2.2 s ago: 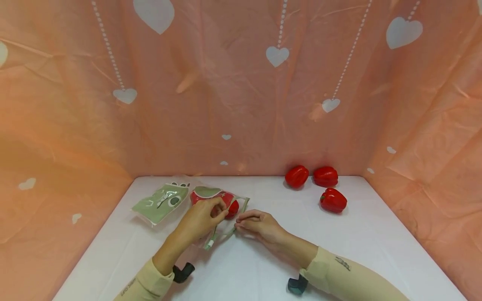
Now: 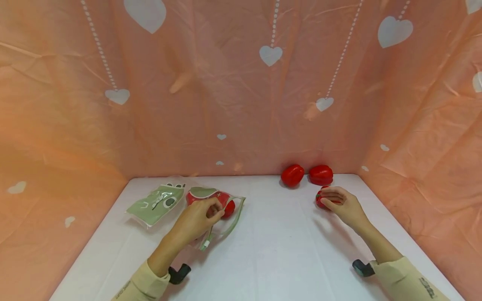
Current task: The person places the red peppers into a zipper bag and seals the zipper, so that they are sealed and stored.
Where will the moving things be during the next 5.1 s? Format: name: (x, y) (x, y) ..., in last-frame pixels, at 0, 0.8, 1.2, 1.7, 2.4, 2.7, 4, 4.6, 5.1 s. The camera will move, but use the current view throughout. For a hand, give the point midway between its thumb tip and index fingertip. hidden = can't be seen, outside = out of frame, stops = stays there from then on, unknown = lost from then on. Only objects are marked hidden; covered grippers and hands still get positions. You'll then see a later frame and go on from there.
red bell pepper: (328, 198) (328, 198) (328, 198) (328, 199) (326, 201) (319, 204) (276, 209) (258, 215) (244, 220)
right hand: (318, 195) (329, 192) (330, 194) (331, 198) (329, 202) (321, 205) (279, 210) (261, 216) (246, 220)

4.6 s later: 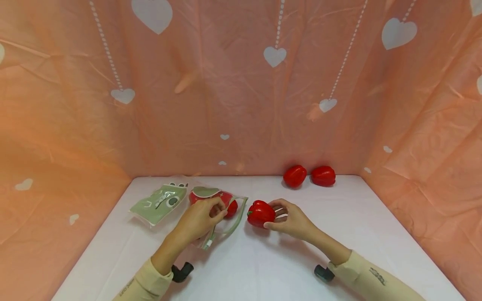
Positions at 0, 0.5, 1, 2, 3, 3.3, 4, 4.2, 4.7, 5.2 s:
red bell pepper: (261, 215) (247, 219) (236, 222) (226, 228) (222, 227) (221, 226) stops
right hand: (264, 216) (249, 220) (239, 223) (228, 225) (224, 225) (223, 224) (221, 224) (221, 224) (230, 224) (248, 217)

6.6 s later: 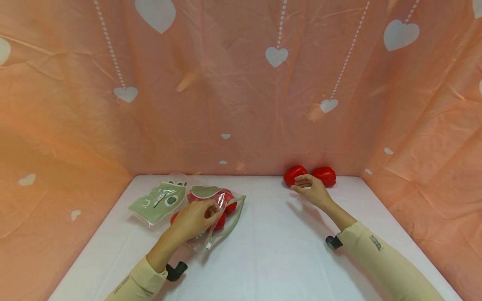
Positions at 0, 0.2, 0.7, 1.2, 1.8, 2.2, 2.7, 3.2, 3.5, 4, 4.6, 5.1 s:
red bell pepper: (295, 176) (295, 176) (295, 176) (295, 177) (295, 177) (294, 179) (298, 182) (287, 187) (279, 192) (267, 202) (253, 214) (245, 217)
right hand: (291, 184) (294, 181) (300, 172) (299, 171) (298, 172) (298, 175) (300, 183) (290, 189) (283, 194) (270, 204) (256, 215) (248, 219)

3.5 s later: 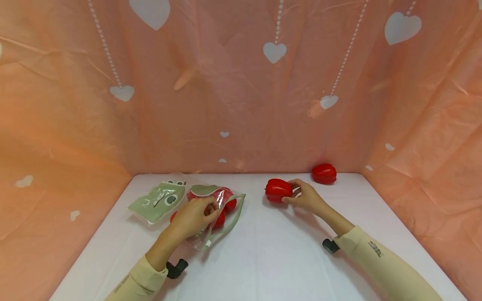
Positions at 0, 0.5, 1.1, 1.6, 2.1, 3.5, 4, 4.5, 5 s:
red bell pepper: (279, 191) (266, 201) (252, 213) (244, 216) (239, 220) (226, 224) (222, 223) (220, 222) (218, 220)
clear zipper bag with green print: (209, 212) (209, 212) (210, 213) (210, 212) (209, 212) (204, 211) (204, 209) (202, 208) (199, 207)
right hand: (283, 192) (270, 202) (256, 214) (247, 218) (243, 220) (232, 226) (226, 224) (221, 221) (221, 218)

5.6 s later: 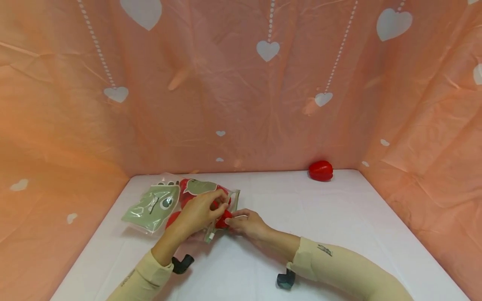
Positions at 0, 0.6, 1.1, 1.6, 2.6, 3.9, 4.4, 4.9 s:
left hand: (224, 206) (224, 206) (221, 207) (219, 208) (219, 212) stops
right hand: (226, 219) (224, 219) (221, 217) (221, 219) (227, 221) (278, 197) (298, 187) (314, 176)

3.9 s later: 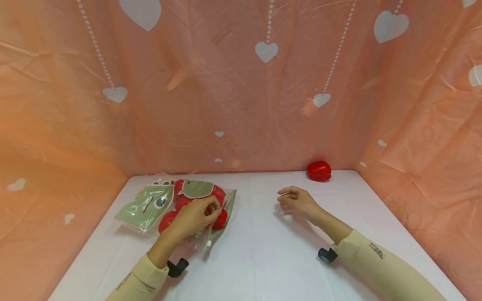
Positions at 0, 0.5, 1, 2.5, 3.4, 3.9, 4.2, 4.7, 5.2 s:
red bell pepper: (319, 171) (319, 171) (319, 171) (319, 172) (310, 175) (291, 180) (281, 183) (268, 188) (251, 201)
right hand: (277, 197) (297, 187) (312, 177) (321, 168) (313, 173) (295, 177) (285, 180) (273, 186) (257, 199)

